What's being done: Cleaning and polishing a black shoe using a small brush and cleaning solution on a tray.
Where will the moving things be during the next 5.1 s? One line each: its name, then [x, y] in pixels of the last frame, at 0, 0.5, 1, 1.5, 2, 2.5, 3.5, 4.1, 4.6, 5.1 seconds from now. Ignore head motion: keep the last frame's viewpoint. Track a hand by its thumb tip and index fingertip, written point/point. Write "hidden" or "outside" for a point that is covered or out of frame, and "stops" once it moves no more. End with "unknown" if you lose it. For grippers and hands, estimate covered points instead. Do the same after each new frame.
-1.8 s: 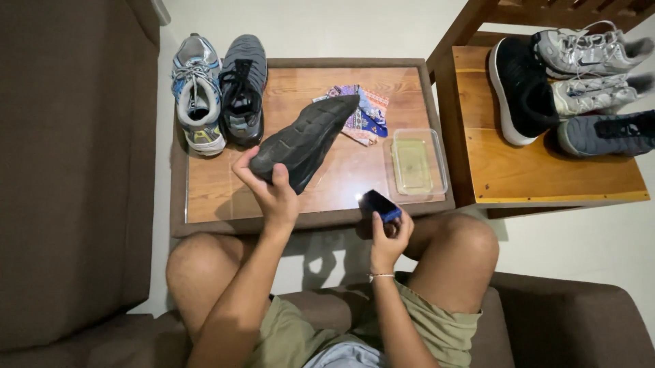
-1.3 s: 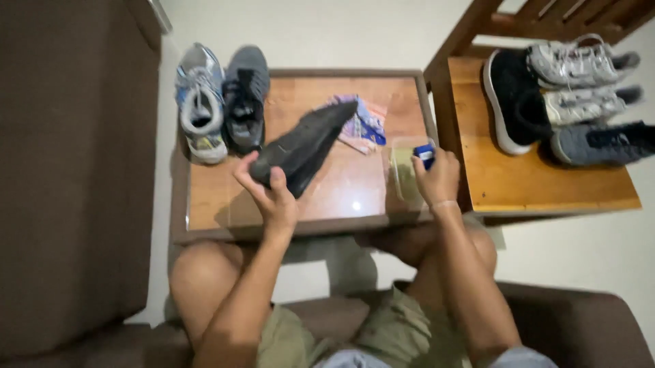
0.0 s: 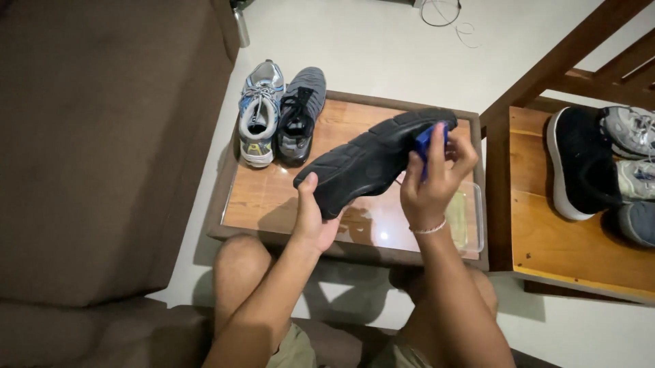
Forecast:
black leather shoe: [370, 160] [371, 178] [368, 169] [366, 170] [360, 167] [362, 168] [349, 165] [354, 162] [360, 170] [369, 183]
small blue brush: [430, 146] [424, 145] [418, 155] [400, 162] [374, 169] [364, 184] [436, 157] [473, 199] [459, 176] [446, 155]
left hand: [311, 169]/[331, 168] [329, 176]/[341, 177] [316, 169]/[336, 174] [316, 173]/[333, 176] [323, 174]/[328, 174] [317, 174]/[322, 170] [282, 172]/[306, 159] [291, 167]/[312, 158] [302, 166]/[321, 167] [312, 179]/[337, 177]
right hand: [415, 151]/[438, 123] [404, 154]/[415, 133] [392, 165]/[398, 144] [374, 178]/[377, 159] [350, 191]/[349, 172] [338, 206]/[334, 192] [417, 167]/[419, 147] [456, 207]/[476, 187] [445, 177]/[453, 153] [419, 157]/[432, 136]

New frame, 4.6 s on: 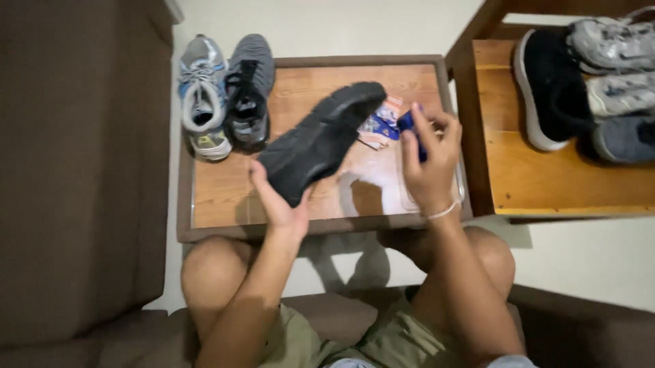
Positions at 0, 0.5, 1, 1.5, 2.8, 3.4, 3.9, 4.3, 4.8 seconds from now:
black leather shoe: [318, 141] [331, 154] [327, 156] [328, 153] [336, 144] [324, 155] [331, 149] [335, 150] [325, 147]
small blue brush: [412, 133] [390, 111] [372, 123] [375, 131] [428, 105] [347, 139] [317, 173] [326, 172] [319, 170]
left hand: [252, 150]/[278, 146] [266, 161]/[295, 153] [270, 161]/[296, 154] [266, 159]/[297, 153] [253, 164]/[293, 150] [282, 158]/[290, 158] [282, 161]/[294, 159] [285, 163]/[296, 159] [266, 165]/[286, 161]
right hand: [408, 132]/[412, 104] [376, 116]/[384, 90] [358, 135]/[360, 112] [365, 130]/[372, 106] [414, 106]/[435, 80] [333, 152]/[329, 134] [304, 190]/[301, 168] [311, 191]/[309, 169] [311, 184]/[305, 167]

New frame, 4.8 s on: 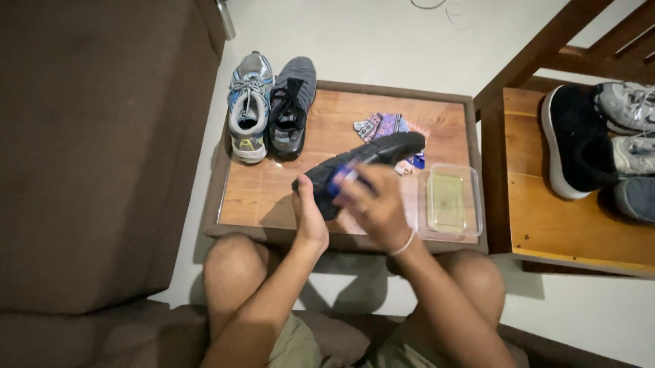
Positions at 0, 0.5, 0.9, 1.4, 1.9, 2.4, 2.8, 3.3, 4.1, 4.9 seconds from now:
black leather shoe: [354, 164] [357, 171] [364, 163] [364, 169] [367, 166] [370, 170] [366, 162] [359, 163] [354, 171] [360, 169]
small blue brush: [349, 182] [378, 163] [375, 170] [394, 157] [417, 146] [411, 150] [355, 183] [375, 172] [408, 140] [424, 147]
left hand: [298, 172]/[316, 172] [294, 172]/[319, 162] [292, 166]/[327, 162] [294, 159]/[329, 159] [296, 163]/[329, 163] [300, 164]/[333, 164] [298, 169]/[332, 172] [297, 162]/[327, 163] [310, 162]/[329, 168] [316, 174]/[331, 164]
right hand: [340, 194]/[337, 177] [364, 169]/[371, 155] [357, 181]/[362, 169] [384, 167]/[387, 155] [407, 152]/[415, 138] [397, 159]/[403, 145] [341, 196]/[337, 186] [362, 182]/[369, 165] [392, 150]/[402, 131] [407, 152]/[420, 137]

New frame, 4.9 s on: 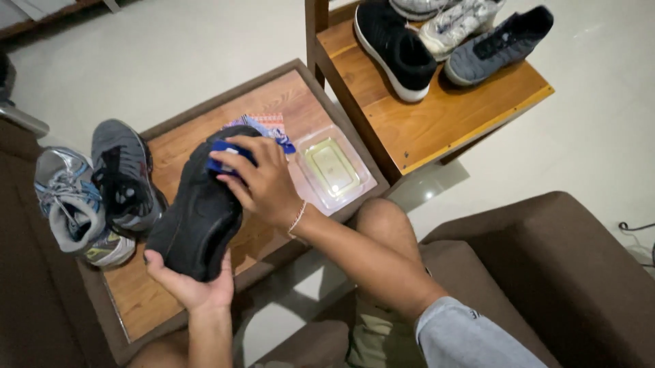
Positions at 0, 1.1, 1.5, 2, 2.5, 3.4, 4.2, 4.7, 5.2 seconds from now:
black leather shoe: [205, 208] [199, 200] [210, 203] [216, 210] [223, 199] [218, 198] [207, 194] [215, 197] [224, 197]
small blue brush: [230, 158] [203, 194] [198, 182] [200, 236] [196, 252] [191, 253] [197, 233] [193, 259] [194, 249]
left hand: [151, 251]/[176, 221] [119, 249]/[163, 227] [139, 238]/[175, 226] [161, 232]/[165, 220] [159, 233]/[180, 220] [144, 246]/[176, 231] [128, 263]/[170, 226] [156, 252]/[187, 231] [168, 239]/[180, 228]
right hand: [220, 172]/[216, 154] [197, 208]/[191, 185] [192, 195]/[185, 172] [196, 249]/[185, 231] [199, 272]/[178, 266] [194, 271]/[174, 271] [196, 252]/[185, 247] [194, 282]/[181, 272] [200, 266]/[185, 253]

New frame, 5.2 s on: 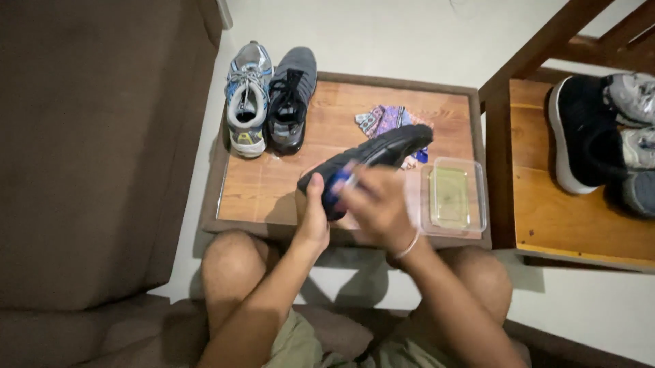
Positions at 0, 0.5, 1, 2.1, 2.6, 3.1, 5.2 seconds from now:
black leather shoe: [361, 163] [359, 166] [358, 175] [342, 180] stops
small blue brush: [342, 188] [381, 150] [396, 142] [373, 156] [393, 156] [393, 158] [400, 159]
left hand: [315, 166]/[321, 163] [306, 166]/[324, 164] [310, 160]/[329, 177] [384, 338]/[390, 298] unknown
right hand: [335, 204]/[336, 186] [373, 161]/[373, 147] [388, 144]/[394, 127] [371, 161]/[372, 146] [388, 157]/[390, 143] [385, 158]/[392, 145] [390, 158]/[400, 148]

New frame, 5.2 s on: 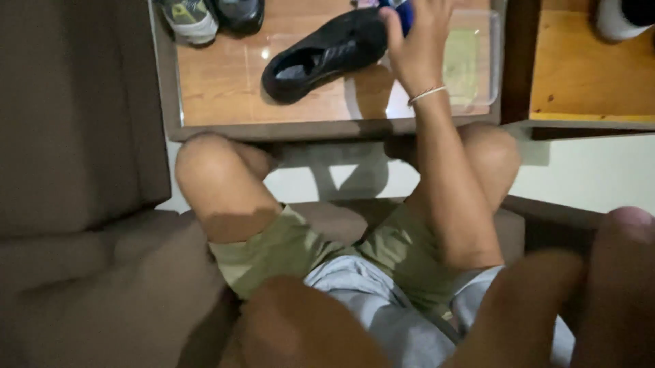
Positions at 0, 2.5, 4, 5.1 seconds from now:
black leather shoe: [330, 53] [330, 53] [355, 25] [331, 10]
small blue brush: [398, 12] [403, 9] outside outside
right hand: [386, 13]/outside [391, 13]/outside outside outside

